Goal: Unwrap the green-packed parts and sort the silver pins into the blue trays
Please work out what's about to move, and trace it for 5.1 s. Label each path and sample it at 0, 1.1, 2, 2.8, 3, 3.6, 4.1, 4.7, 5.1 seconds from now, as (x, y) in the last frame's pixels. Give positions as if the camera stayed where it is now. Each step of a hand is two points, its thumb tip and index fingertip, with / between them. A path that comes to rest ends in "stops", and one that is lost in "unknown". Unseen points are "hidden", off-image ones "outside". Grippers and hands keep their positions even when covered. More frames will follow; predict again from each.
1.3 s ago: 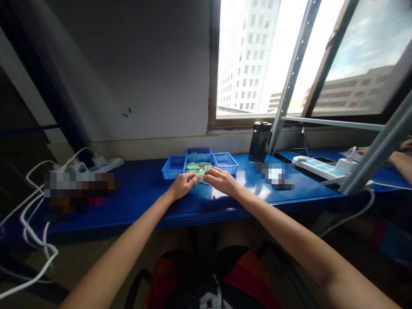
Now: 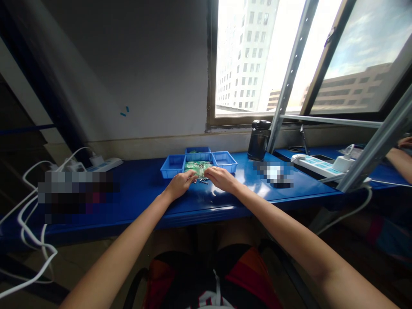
left hand: (197, 177)/(198, 178) (202, 186)/(204, 181) (199, 180)/(199, 177) (195, 178)/(199, 175) (197, 179)/(199, 175) (194, 180)/(200, 176) (195, 185)/(206, 175) (196, 182)/(201, 177) (198, 180)/(200, 170)
right hand: (207, 175)/(205, 177) (203, 183)/(201, 176) (205, 178)/(202, 175) (209, 176)/(202, 174) (212, 178)/(203, 175) (206, 180)/(202, 175) (203, 182)/(206, 176) (207, 178)/(206, 175) (206, 179)/(200, 175)

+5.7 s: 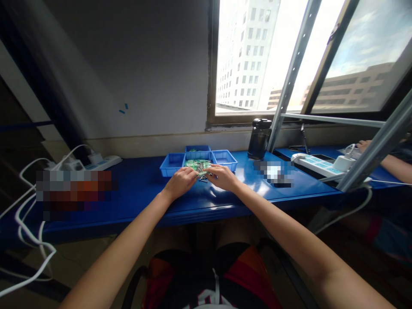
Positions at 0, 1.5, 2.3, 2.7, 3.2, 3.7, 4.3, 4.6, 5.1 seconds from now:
left hand: (197, 178)/(198, 177) (195, 178)/(199, 175) (194, 178)/(200, 170) (195, 178)/(198, 175) (196, 177)/(198, 167) (197, 177)/(198, 173) stops

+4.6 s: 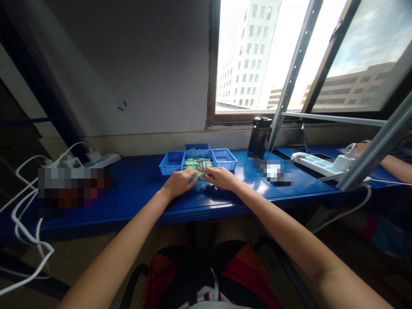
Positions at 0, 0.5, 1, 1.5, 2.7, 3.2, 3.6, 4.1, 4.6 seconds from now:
small green plastic packet: (197, 176) (197, 176) (197, 176) (199, 172) (198, 172) (198, 171) (208, 163) (199, 138) (199, 149)
left hand: (198, 179)/(198, 174) (198, 179)/(200, 174) (197, 180)/(200, 175) (196, 175)/(196, 171) (191, 172)/(192, 170) (189, 174)/(192, 171) (192, 173)/(192, 172) (193, 178)/(191, 179) (194, 179)/(192, 181)
right hand: (204, 178)/(204, 176) (204, 178)/(204, 176) (204, 177)/(203, 174) (205, 174)/(208, 178) (206, 173)/(210, 180) (210, 175)/(201, 174) (210, 168)/(205, 168) (201, 147)/(198, 138) (205, 165)/(207, 163)

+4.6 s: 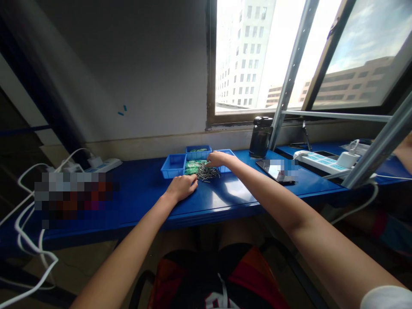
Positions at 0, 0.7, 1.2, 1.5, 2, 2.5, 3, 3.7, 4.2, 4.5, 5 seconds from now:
small green plastic packet: hidden hidden (206, 157) (206, 164) (206, 177) (204, 183) stops
left hand: (197, 182)/(195, 183) (200, 185)/(198, 187) (199, 185)/(198, 187) (201, 184)/(198, 187) (201, 183)/(197, 185) (204, 188)/(197, 185) (202, 188)/(198, 182) (201, 185)/(202, 178) (201, 184)/(201, 177) (201, 183)/(201, 175) (202, 183)/(199, 181)
right hand: (207, 167)/(209, 165) (206, 167)/(207, 164) (208, 159)/(206, 159) (207, 159)/(205, 160) (206, 175)/(208, 174) (205, 182)/(205, 181) (204, 186)/(200, 178) (204, 186)/(204, 178) (205, 183)/(206, 179) stops

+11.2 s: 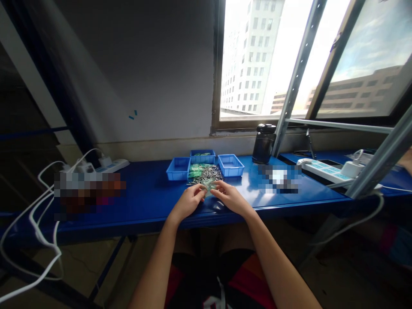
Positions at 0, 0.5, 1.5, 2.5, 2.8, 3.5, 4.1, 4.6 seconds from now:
left hand: (207, 190)/(208, 194) (205, 189)/(208, 187) (211, 195)/(216, 192) (202, 193)/(210, 191) (205, 189)/(209, 190) (204, 194)/(207, 192) (210, 201)/(216, 194) (208, 193)/(209, 192)
right hand: (213, 191)/(212, 189) (217, 188)/(216, 189) (214, 193)/(210, 191) (221, 191)/(212, 188) (217, 189)/(210, 189) (215, 191)/(212, 202) (212, 195)/(211, 193) (217, 190)/(213, 189)

